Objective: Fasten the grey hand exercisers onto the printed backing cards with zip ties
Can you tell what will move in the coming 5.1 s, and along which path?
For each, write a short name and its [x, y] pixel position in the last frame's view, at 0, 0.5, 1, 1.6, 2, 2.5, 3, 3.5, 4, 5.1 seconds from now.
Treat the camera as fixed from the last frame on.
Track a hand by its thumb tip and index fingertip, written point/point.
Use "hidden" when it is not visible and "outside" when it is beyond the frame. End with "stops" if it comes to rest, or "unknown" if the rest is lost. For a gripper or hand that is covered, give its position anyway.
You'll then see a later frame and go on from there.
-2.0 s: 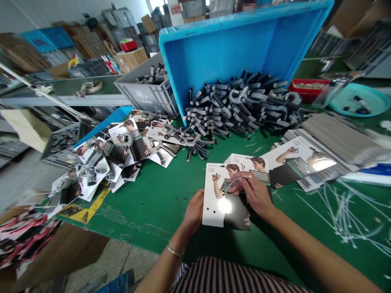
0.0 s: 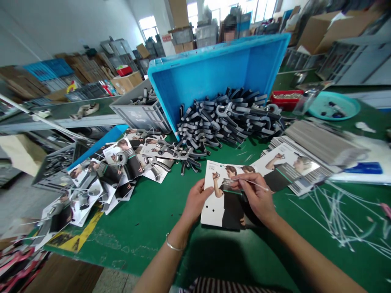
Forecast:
printed backing card: [222, 195] [235, 204] [216, 191] [226, 199] [230, 189] [225, 202] [228, 203] [225, 204] [225, 199] [226, 193]
white zip tie: [249, 182] [263, 195] [225, 186] [230, 188] hidden hidden hidden hidden hidden hidden
left hand: [216, 187]/[214, 180] [223, 193]/[222, 186] [203, 183]/[205, 183] [219, 200]/[216, 186] [226, 190]/[229, 188] [222, 219]/[229, 214] [224, 209]/[229, 207] [217, 210]/[218, 215] unknown
right hand: [243, 181]/[241, 179] [253, 192]/[248, 189] [220, 185]/[218, 187] [224, 191]/[222, 192] [234, 183]/[231, 182] [231, 191]/[226, 192] [233, 191]/[226, 191] [234, 193]/[227, 197] [228, 194]/[228, 196] [315, 203]/[306, 198]

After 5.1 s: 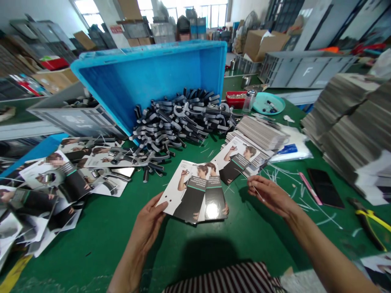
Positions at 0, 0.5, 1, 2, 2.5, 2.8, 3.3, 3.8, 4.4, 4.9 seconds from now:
printed backing card: [186, 192] [187, 197] [186, 199] [191, 198] [191, 201] [191, 200] [189, 205] [191, 204] [192, 204] [199, 195]
white zip tie: [259, 173] [216, 184] [191, 191] [181, 182] [182, 184] [180, 183] hidden hidden hidden [201, 205]
left hand: [169, 203]/[167, 191] [164, 195]/[167, 189] [164, 197]/[168, 193] [172, 196]/[174, 193] [172, 208]/[178, 206] [178, 198]/[180, 191] [176, 202]/[179, 196] [175, 202]/[177, 195] [165, 193]/[166, 188] [185, 206]/[181, 195]
right hand: [253, 183]/[249, 181] [220, 170]/[220, 172] [197, 181]/[199, 184] [178, 184]/[177, 186] [179, 185]/[177, 187] [179, 184]/[177, 185] [176, 194]/[175, 195] [178, 195]/[173, 195] [175, 196]/[175, 197] [157, 167]/[156, 164]

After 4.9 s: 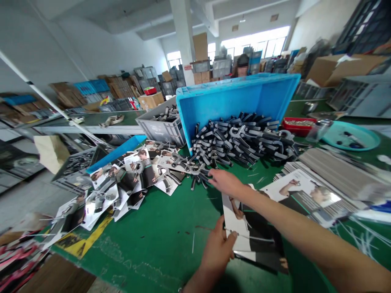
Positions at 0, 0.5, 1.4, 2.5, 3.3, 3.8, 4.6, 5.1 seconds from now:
printed backing card: [250, 225] [250, 227] [250, 227] [250, 227] [250, 227] [250, 227] [247, 221] [244, 218]
white zip tie: [254, 238] [252, 244] [252, 244] [252, 244] [252, 244] [252, 244] [241, 238] [235, 234]
grey hand exerciser: [205, 174] [230, 173] [249, 221] [249, 221] [249, 223] [248, 224] [247, 215] [244, 216]
left hand: [237, 232]/[228, 217] [209, 203]/[203, 186] [246, 205]/[248, 204] [247, 213]/[250, 213] [246, 211]/[249, 210] [245, 206]/[245, 209] [254, 242]/[249, 230] [229, 233]/[231, 230]
right hand: [213, 181]/[211, 178] [242, 180]/[241, 186] [250, 221]/[249, 223] [250, 217]/[249, 222] [250, 219]/[250, 224] [250, 215]/[248, 215] [250, 211]/[248, 205] [245, 241]/[244, 245]

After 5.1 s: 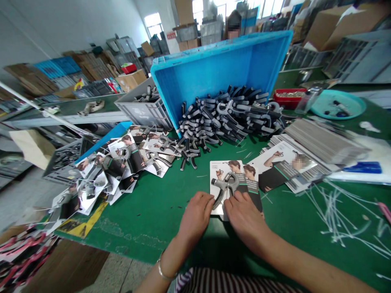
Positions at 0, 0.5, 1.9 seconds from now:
right hand: [228, 207]/[227, 211] [225, 198]/[222, 199] [226, 203]/[228, 207]

